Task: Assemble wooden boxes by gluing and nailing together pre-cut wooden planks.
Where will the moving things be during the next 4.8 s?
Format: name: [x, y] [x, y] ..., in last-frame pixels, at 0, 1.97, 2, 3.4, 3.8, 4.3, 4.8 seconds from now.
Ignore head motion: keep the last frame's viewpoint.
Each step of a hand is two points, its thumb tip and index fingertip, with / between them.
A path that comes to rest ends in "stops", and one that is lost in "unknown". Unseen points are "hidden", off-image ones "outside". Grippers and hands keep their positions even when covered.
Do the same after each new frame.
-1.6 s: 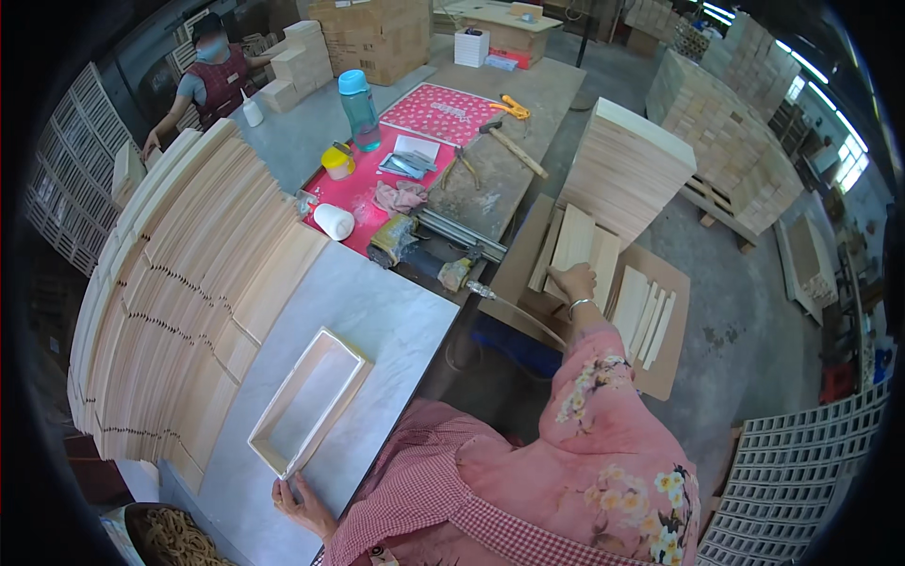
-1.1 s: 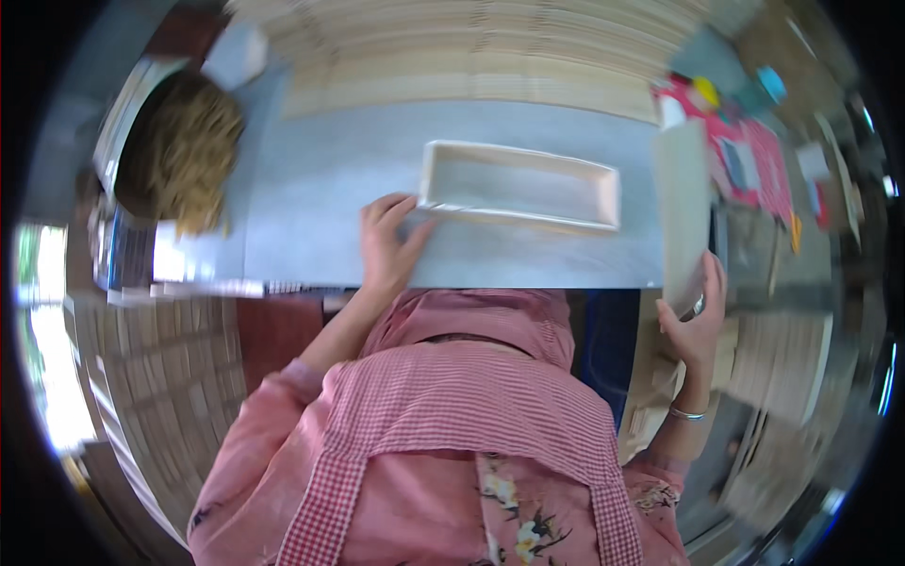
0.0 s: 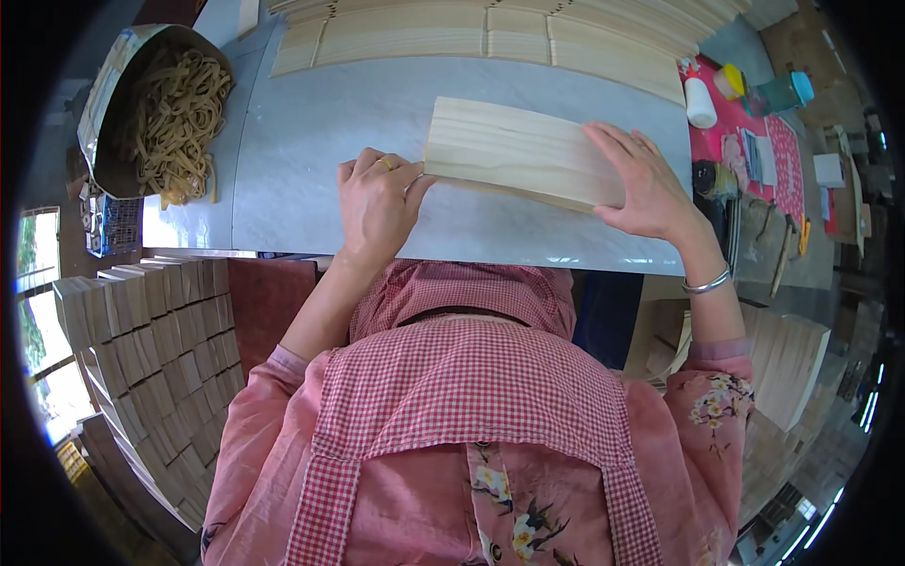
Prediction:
flat wooden base panel: [526, 154] [511, 165] [510, 166] [509, 168] [508, 171] [510, 164] [556, 160]
yellow pneumatic nail gun: [715, 195] [715, 195] [715, 195] [685, 244] [683, 246] [692, 248] [666, 229]
left hand: [427, 176]/[421, 169] [554, 212]/[548, 172] [559, 210]/[554, 169] [592, 198]/[586, 154] [592, 198]/[586, 155] [437, 197]/[437, 146] [504, 189]/[501, 140]
right hand: [610, 201]/[591, 129] [611, 210]/[611, 209] [611, 211]/[612, 209] [671, 267]/[678, 269] [662, 268]/[666, 279] [671, 268]/[678, 279] [650, 254]/[659, 269]

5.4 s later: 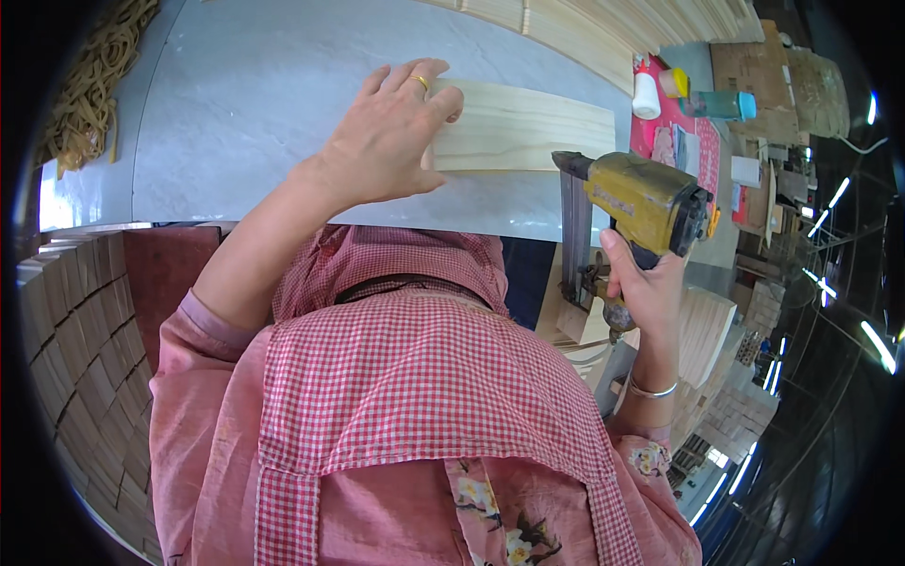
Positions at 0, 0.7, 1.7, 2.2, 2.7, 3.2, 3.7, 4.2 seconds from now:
rectangular wooden box frame: hidden [517, 143] [410, 100] [418, 108] [424, 114] [422, 120] [436, 127] hidden
flat wooden base panel: [523, 129] [523, 124] [439, 88] [446, 91] [449, 97] [449, 105] [455, 111] [432, 125]
yellow pneumatic nail gun: [636, 212] [550, 204] [604, 228] [563, 254] [565, 256] [563, 247] [601, 256] [633, 226]
left hand: [431, 150]/[444, 103] [426, 164]/[437, 116] [416, 191]/[408, 158] outside outside/[370, 4] outside [421, 99]/[502, 54] [494, 161]/[483, 89]
right hand: [605, 235]/[610, 238] [528, 240]/[540, 216] [585, 264]/[593, 250] [549, 288]/[559, 265] [547, 287]/[560, 264] [545, 281]/[555, 259] [574, 284]/[584, 263] [608, 250]/[612, 250]

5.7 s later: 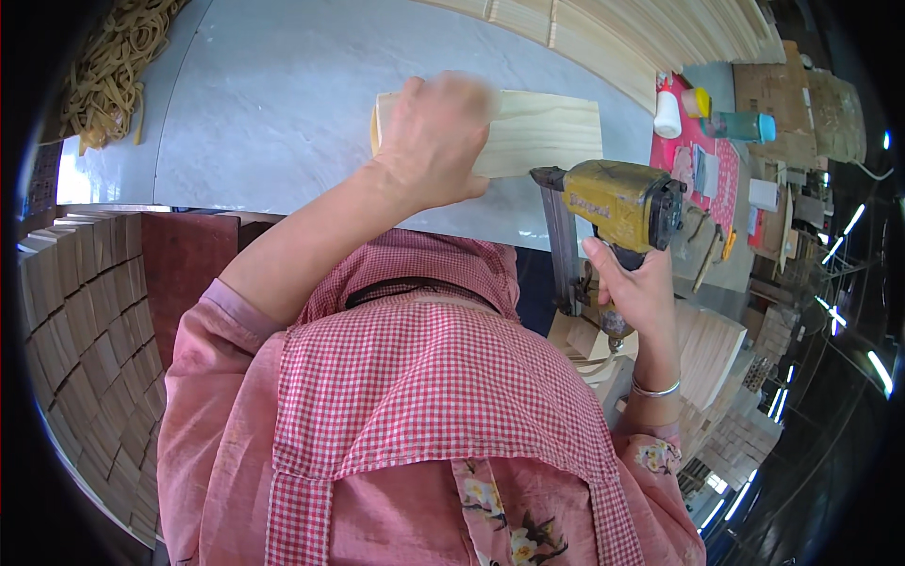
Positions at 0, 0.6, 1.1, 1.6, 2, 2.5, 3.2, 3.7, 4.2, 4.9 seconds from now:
rectangular wooden box frame: [481, 144] [472, 141] [473, 138] [467, 133] [453, 139] [453, 136] [330, 114] [317, 98] hidden [144, 545]
flat wooden base panel: [489, 136] [488, 129] [489, 125] [481, 122] [467, 122] [467, 122] [332, 113] [326, 95] hidden hidden
yellow pneumatic nail gun: [614, 215] [575, 213] [535, 211] [541, 194] [518, 152] [536, 141] [663, 203] hidden hidden hidden
left hand: [476, 154]/[478, 91] [409, 194]/[388, 80] [409, 188]/[386, 81] [413, 186]/[380, 79] [413, 192]/[380, 79] [412, 184]/[374, 80] [284, 232]/[292, 236] [312, 229]/[309, 218] unknown
right hand: [591, 243]/[594, 243] [543, 255]/[553, 238] [491, 263]/[502, 237] [491, 242]/[507, 218] [477, 205]/[503, 189] [504, 192]/[526, 168] [657, 227]/[676, 217] [675, 183]/[668, 182] [643, 110]/[627, 101] [534, 28]/[530, 33]

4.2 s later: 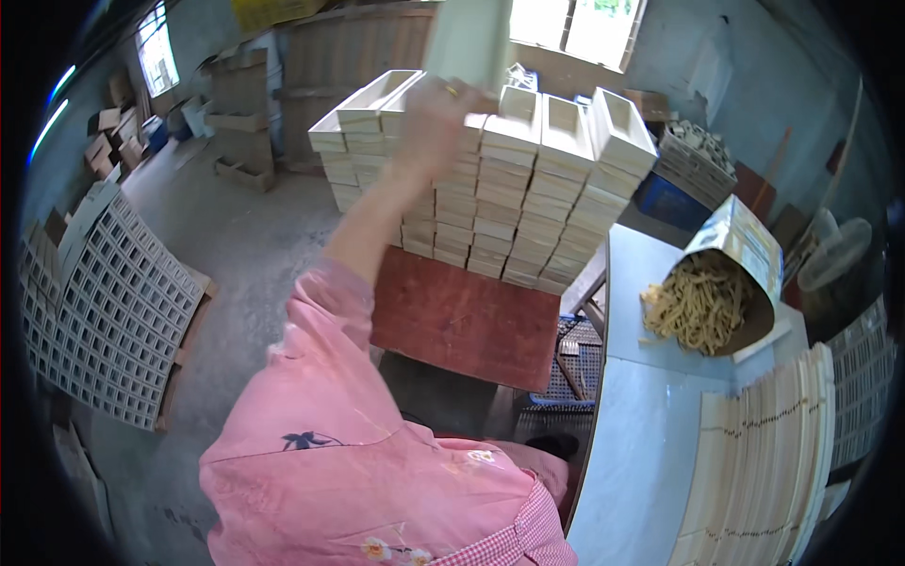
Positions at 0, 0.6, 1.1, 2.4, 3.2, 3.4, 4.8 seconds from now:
rectangular wooden box frame: [470, 45] [334, 95] [351, 94] hidden hidden hidden hidden
grooved wooden strip that folds into a frame: hidden hidden hidden [679, 524] [665, 536] [638, 518] [645, 518]
left hand: [464, 119]/[480, 98] [313, 122]/[323, 110] [335, 108]/[331, 119] [701, 411]/[722, 413] [658, 448]/[664, 450] [654, 454]/[663, 456] [609, 474]/[664, 456]
right hand: outside [674, 560]/[668, 561] outside outside outside [604, 545]/[613, 549] [607, 488]/[638, 471]

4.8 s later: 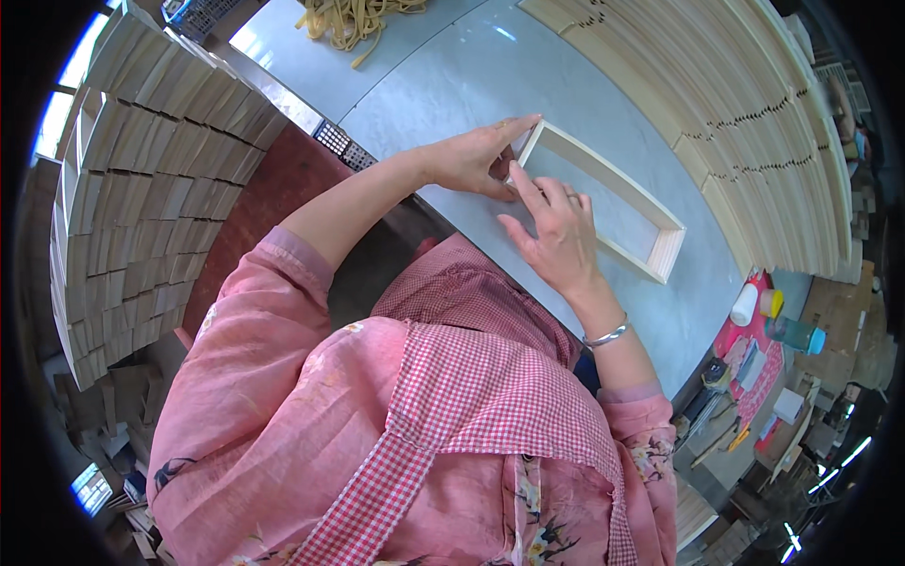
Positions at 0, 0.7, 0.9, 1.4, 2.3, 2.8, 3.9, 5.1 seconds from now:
grooved wooden strip that folds into a frame: [597, 201] [563, 208] [571, 215] [586, 213] [578, 201] [589, 221] [579, 212] [595, 207]
tan rubber band: hidden hidden hidden hidden [574, 63] [506, 159] [564, 247] [572, 236]
left hand: [503, 195]/[536, 117] [468, 194]/[507, 117] [477, 204]/[512, 131] [507, 210]/[537, 134] [498, 212]/[530, 138] [490, 214]/[522, 132] [474, 200]/[509, 127] [502, 149]/[512, 137]
right hand: [512, 218]/[520, 170] [738, 354]/[743, 353] [718, 374]/[717, 381] [704, 145]/[705, 132] [587, 50]/[593, 53] [517, 160]/[522, 158] [644, 274]/[652, 248] [654, 301]/[665, 287]

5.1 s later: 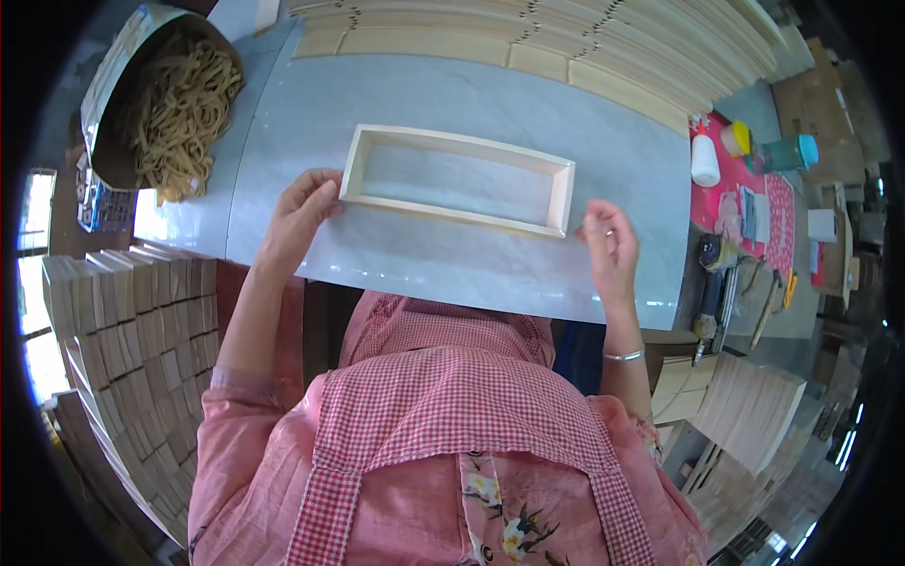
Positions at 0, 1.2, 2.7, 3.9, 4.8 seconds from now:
grooved wooden strip that folds into a frame: [458, 180] [462, 143] [470, 179] [466, 171] [468, 179]
tan rubber band: [452, 221] [459, 110] [421, 219] hidden hidden
white glue bottle with red nozzle: [704, 158] [706, 156] [624, 182] [447, 198] [451, 142]
left hand: [336, 195]/[340, 178] [431, 94]/[426, 113] [525, 219]/[526, 203] [525, 262]/[540, 239] [525, 263]/[547, 229]
right hand: [582, 227]/[588, 204] [695, 153]/[715, 165] [648, 196]/[661, 162] [460, 215]/[465, 153] [457, 157]/[471, 105]

